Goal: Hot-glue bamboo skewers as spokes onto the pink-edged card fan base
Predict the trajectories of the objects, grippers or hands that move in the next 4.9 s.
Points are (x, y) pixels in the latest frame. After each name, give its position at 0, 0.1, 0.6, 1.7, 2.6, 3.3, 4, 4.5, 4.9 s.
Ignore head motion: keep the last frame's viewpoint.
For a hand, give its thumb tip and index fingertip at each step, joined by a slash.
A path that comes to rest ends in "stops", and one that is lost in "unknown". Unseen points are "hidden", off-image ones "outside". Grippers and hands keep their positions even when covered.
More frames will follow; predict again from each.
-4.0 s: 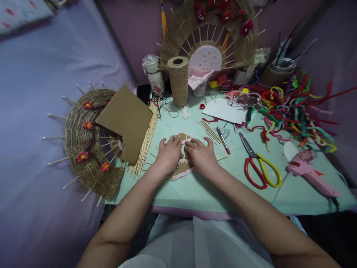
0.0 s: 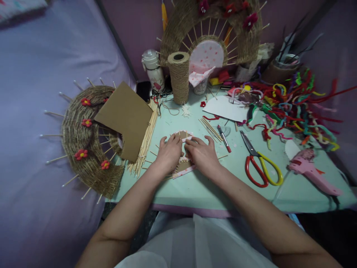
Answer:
right hand: (189, 150)/(187, 152) (189, 150)/(186, 152) (189, 150)/(186, 152) (189, 149)/(186, 152) (189, 150)/(186, 152) (189, 150)/(186, 152) (190, 151)/(184, 149) (192, 151)/(185, 151) (189, 148)/(183, 144)

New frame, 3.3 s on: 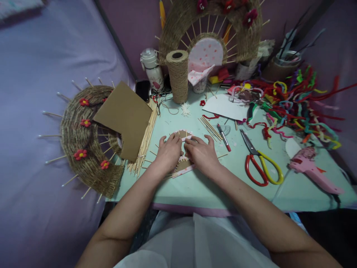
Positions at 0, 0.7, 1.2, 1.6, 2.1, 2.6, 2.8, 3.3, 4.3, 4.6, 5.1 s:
pink-edged card fan base with skewer spokes: (182, 167) (182, 167) (182, 167) (182, 167) (187, 167) (186, 167) (187, 169) (189, 163) (182, 167) stops
left hand: (180, 150)/(183, 142) (181, 150)/(185, 141) (182, 151)/(185, 142) (183, 151)/(185, 142) (165, 157)/(164, 145) (162, 158)/(161, 144) (162, 158)/(161, 145) (162, 161)/(161, 147) (167, 162)/(167, 148) (168, 161)/(168, 148) (177, 147)/(179, 136)
right hand: (188, 149)/(185, 151) (190, 150)/(184, 148) (191, 150)/(184, 151) (189, 147)/(183, 143) (200, 166)/(196, 156) (198, 165)/(195, 160) (198, 165)/(195, 161) (196, 158)/(192, 154) (189, 159)/(184, 155) (191, 163)/(182, 153) (229, 164)/(233, 171)

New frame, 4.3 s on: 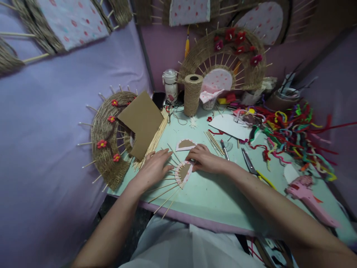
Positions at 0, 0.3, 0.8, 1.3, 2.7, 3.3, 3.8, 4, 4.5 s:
pink hot glue gun: (308, 199) (308, 199) (308, 199) (308, 196) (234, 173) (206, 175) (214, 175) stops
left hand: (171, 165)/(173, 153) (172, 165)/(174, 153) (183, 153)/(185, 143) (206, 139)/(210, 139) (165, 145)/(172, 149) (163, 150)/(168, 152) (180, 159)/(178, 161) (182, 163)/(179, 164) (182, 163)/(179, 165)
right hand: (191, 167)/(187, 162) (192, 171)/(186, 160) (229, 176)/(232, 184) (313, 203)/(318, 199) (231, 183)/(227, 189) (201, 179)/(200, 182) (209, 179)/(210, 186) (209, 178)/(206, 181) (213, 180)/(210, 183)

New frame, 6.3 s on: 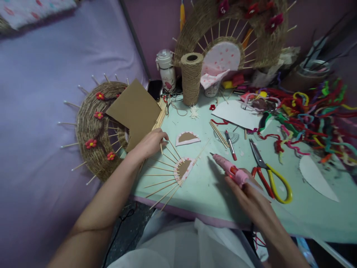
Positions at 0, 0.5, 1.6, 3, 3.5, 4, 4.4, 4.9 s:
pink-edged card semicircle without spokes: (187, 138) (187, 138) (187, 138) (184, 138) (179, 140) stops
pink hot glue gun: (232, 171) (226, 170) (220, 172) (220, 172) (220, 172) (220, 172) (227, 170) (238, 178)
short bamboo stick: (161, 147) (163, 146) (166, 146) (167, 140) (166, 140) hidden hidden hidden
left hand: (166, 143)/(168, 142) (165, 139)/(170, 141) (167, 138)/(171, 142) (168, 135)/(171, 137) (165, 134)/(171, 133) (166, 139)/(171, 141) (162, 142)/(168, 143) (162, 141)/(173, 135)
right hand: (228, 176)/(225, 174) (225, 174)/(231, 169) (198, 157)/(198, 160) (192, 140)/(189, 135) (197, 142)/(191, 133) (228, 176)/(233, 168) (227, 171)/(233, 167) (237, 171)/(227, 172)

